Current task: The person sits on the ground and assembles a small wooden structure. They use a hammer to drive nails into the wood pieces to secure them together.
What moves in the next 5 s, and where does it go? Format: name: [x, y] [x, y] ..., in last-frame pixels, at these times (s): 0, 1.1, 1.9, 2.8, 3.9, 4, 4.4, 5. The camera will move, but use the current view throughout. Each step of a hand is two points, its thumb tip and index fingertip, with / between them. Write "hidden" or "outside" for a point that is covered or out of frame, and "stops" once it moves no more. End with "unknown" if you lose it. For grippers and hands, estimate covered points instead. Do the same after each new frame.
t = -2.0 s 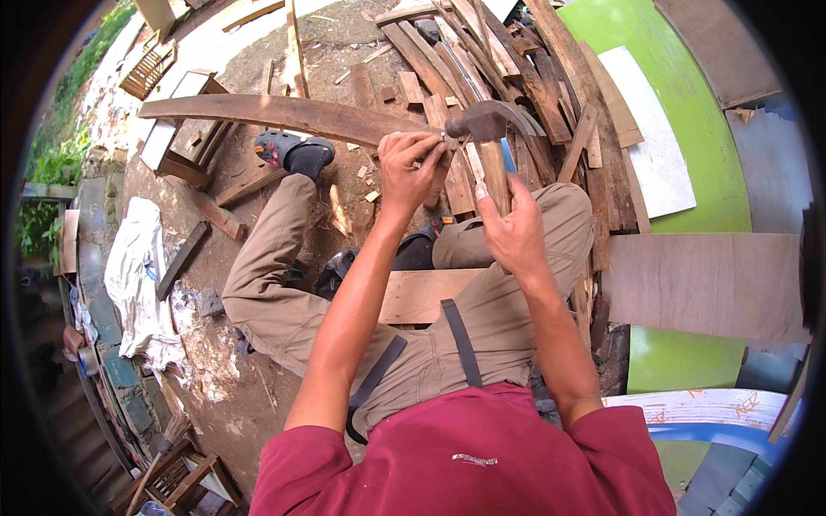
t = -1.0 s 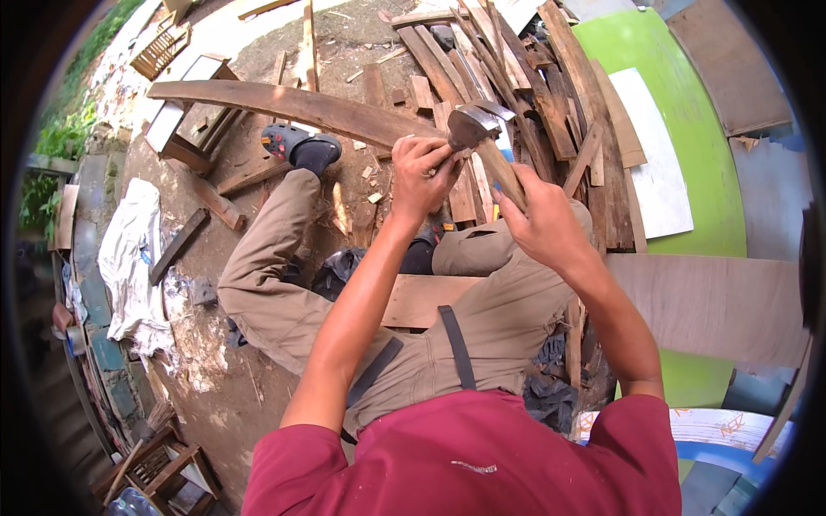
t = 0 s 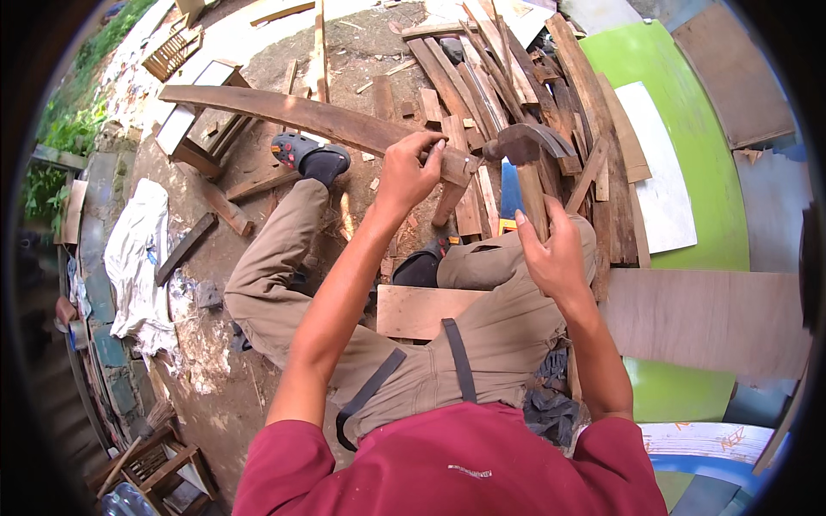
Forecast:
claw hammer with wooden handle: [528, 174] [514, 160] [541, 150] [542, 150] [501, 187] [505, 179] [499, 183] [523, 179]
left hand: [445, 148]/[446, 141] [451, 139]/[436, 149] stops
right hand: [520, 215]/[528, 197] [513, 210]/[518, 181] [519, 194]/[523, 183] [522, 203]/[504, 197] [502, 209]/[498, 238] [512, 201]/[505, 231] [516, 208]/[504, 235] [526, 208]/[517, 241]

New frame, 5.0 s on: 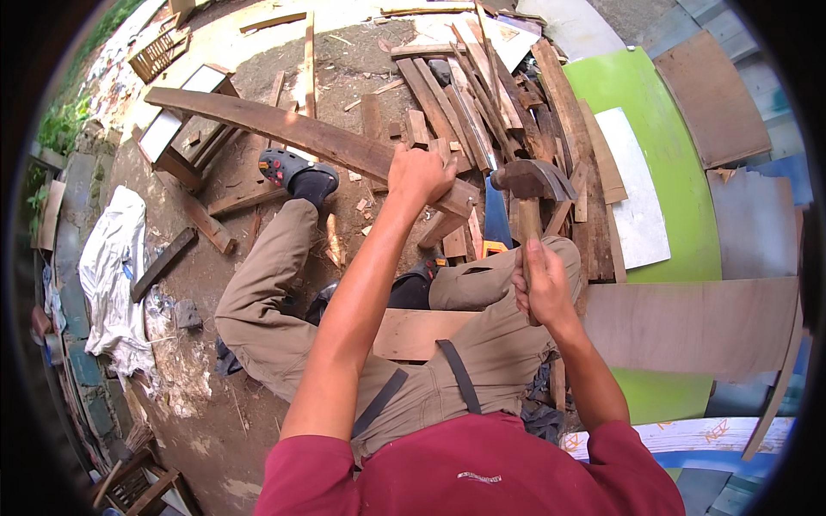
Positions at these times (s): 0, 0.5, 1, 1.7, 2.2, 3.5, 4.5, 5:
claw hammer with wooden handle: [528, 209] [622, 158] [532, 207] [502, 221] [512, 199] [740, 186] [519, 184] [489, 175]
long wooden plank with attached leg: [314, 137] [319, 136] [322, 136] [315, 132] [317, 131] [315, 135] [317, 147] [351, 151]
left hand: [454, 162]/[431, 173] [450, 160]/[430, 170] [450, 159]/[431, 170] [457, 162]/[436, 173] [456, 160]/[436, 172] [449, 155]/[430, 172] [443, 173]/[436, 171] [334, 289]/[329, 288]
right hand: [531, 236]/[519, 266] [612, 202]/[567, 224] [527, 236]/[514, 265] [506, 249]/[508, 272] [520, 226]/[519, 255] [710, 237]/[635, 212] [486, 216]/[497, 229] [470, 191]/[472, 205]

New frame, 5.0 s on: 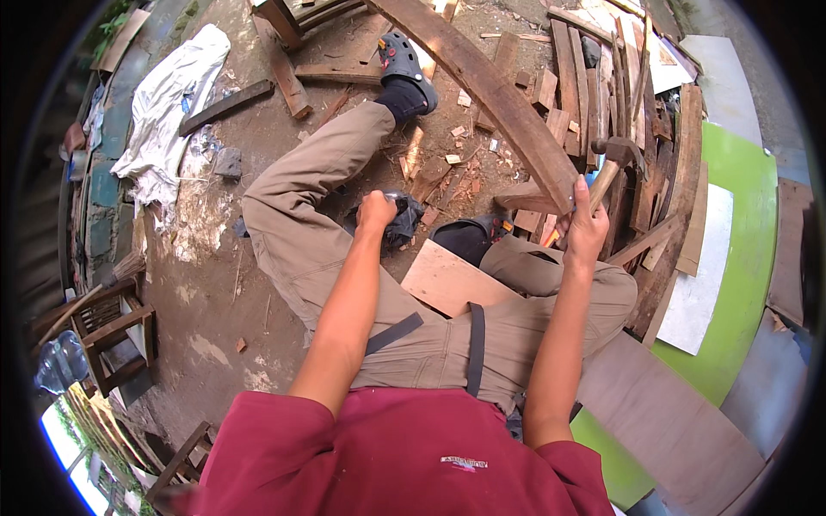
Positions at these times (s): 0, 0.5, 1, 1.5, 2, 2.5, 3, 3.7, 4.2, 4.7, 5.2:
long wooden plank with attached leg: [480, 75] [502, 94] [508, 93] [509, 92] [498, 88] [503, 86] [513, 97] [519, 100] [488, 78] [464, 63] [480, 62]
metal nail: hidden hidden hidden hidden hidden hidden hidden hidden hidden [410, 182] [493, 163]
left hand: [390, 200]/[385, 197] [400, 220]/[395, 216] [394, 220]/[392, 217] [391, 224]/[390, 225] [394, 226]/[386, 222] [391, 237]/[393, 237] [388, 220]/[382, 216] [384, 222]/[384, 227] [393, 212]/[392, 213] [391, 170]/[409, 157] [487, 157]/[493, 150]
right hand: [580, 180]/[573, 194] [592, 179]/[583, 202] [600, 184]/[585, 200] [599, 183]/[585, 199] [596, 183]/[581, 199] [594, 173]/[577, 192] [597, 179]/[579, 194] [604, 185]/[587, 198] [590, 176]/[575, 194] [576, 173]/[563, 189] [580, 170]/[566, 183]

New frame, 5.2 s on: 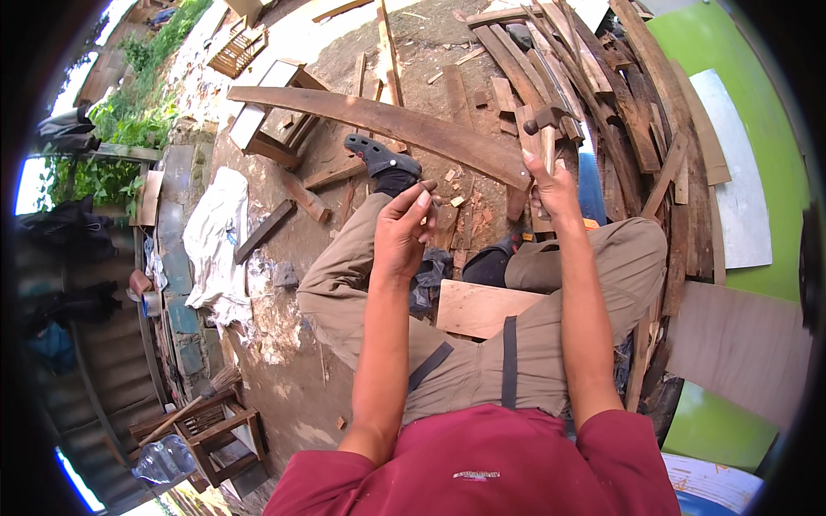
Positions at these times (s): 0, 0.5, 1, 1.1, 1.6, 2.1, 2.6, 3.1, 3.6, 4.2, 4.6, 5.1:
claw hammer with wooden handle: [547, 142] [553, 154] [567, 165] [566, 166] [569, 169] [592, 160] [566, 139] [580, 150] [572, 142] [567, 141] [566, 143] [563, 150]
long wooden plank with attached leg: [394, 123] [395, 124] [395, 117] [395, 118] [396, 120] [389, 118] [383, 114] stops
metal nail: [434, 196] [503, 145] [518, 138] [518, 140] [518, 144] [518, 140] [528, 140] [533, 141] [530, 137] [530, 137] hidden hidden
left hand: [423, 195]/[431, 185] [503, 147]/[497, 138] [517, 142]/[509, 137] [515, 142]/[508, 136] [516, 145]/[510, 137] [519, 148]/[514, 139] [528, 149]/[523, 136] [529, 147]/[524, 136] [534, 144]/[528, 132] [529, 142]/[522, 130] [528, 139]/[522, 131] [521, 138]/[520, 128]
right hand: [525, 152]/[529, 171] [553, 156]/[536, 178] [558, 164]/[545, 185] [557, 165]/[544, 184] [561, 168]/[547, 185] [587, 190]/[573, 213] [572, 185]/[575, 205] [582, 192]/[586, 223] [576, 187]/[582, 215] [571, 184]/[581, 208] [571, 187]/[575, 209] [567, 191]/[572, 215]

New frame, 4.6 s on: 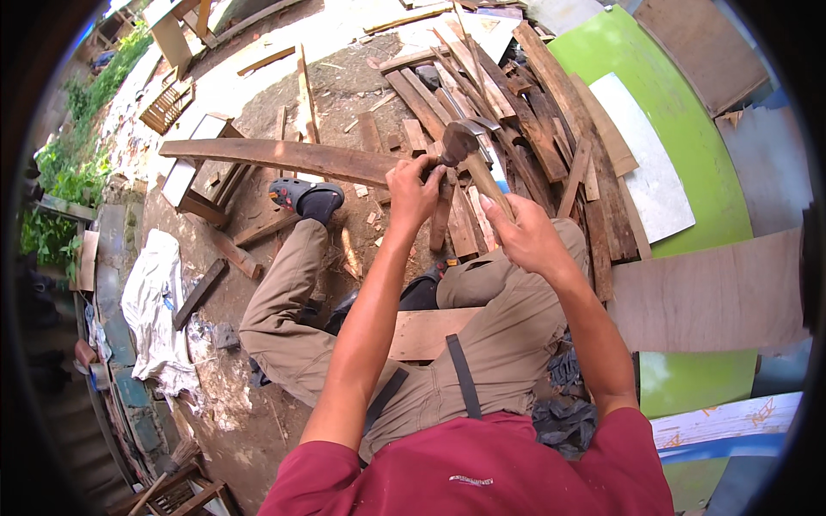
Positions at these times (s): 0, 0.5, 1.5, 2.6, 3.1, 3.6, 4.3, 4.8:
claw hammer with wooden handle: [476, 165] [474, 171] [477, 160] [470, 154] [469, 168] [476, 165] [478, 168] [482, 138]
left hand: [443, 170]/[437, 163] [436, 170]/[434, 161] [443, 173]/[438, 167] [445, 178]/[439, 168] [446, 179]/[440, 170] [445, 180]/[439, 170] [437, 154]/[411, 169] [439, 154]/[416, 170]

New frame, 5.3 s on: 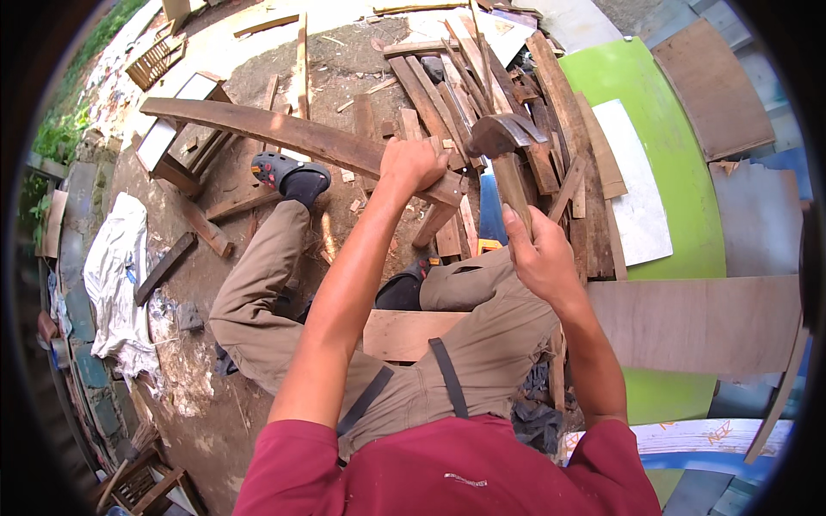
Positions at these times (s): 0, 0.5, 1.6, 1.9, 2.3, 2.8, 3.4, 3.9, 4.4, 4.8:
claw hammer with wooden handle: [507, 168] [520, 145] [500, 193] [505, 175] [565, 120] [510, 181] [585, 139] [496, 190] [561, 151] [515, 204]
right hand: [506, 212]/[510, 238] [518, 194]/[516, 216] [498, 228]/[504, 244] [499, 220]/[502, 243] [549, 183]/[537, 209] [507, 222]/[511, 245] [563, 198]/[538, 215] [494, 232]/[499, 254] [538, 207]/[524, 215] [517, 234]/[510, 263]

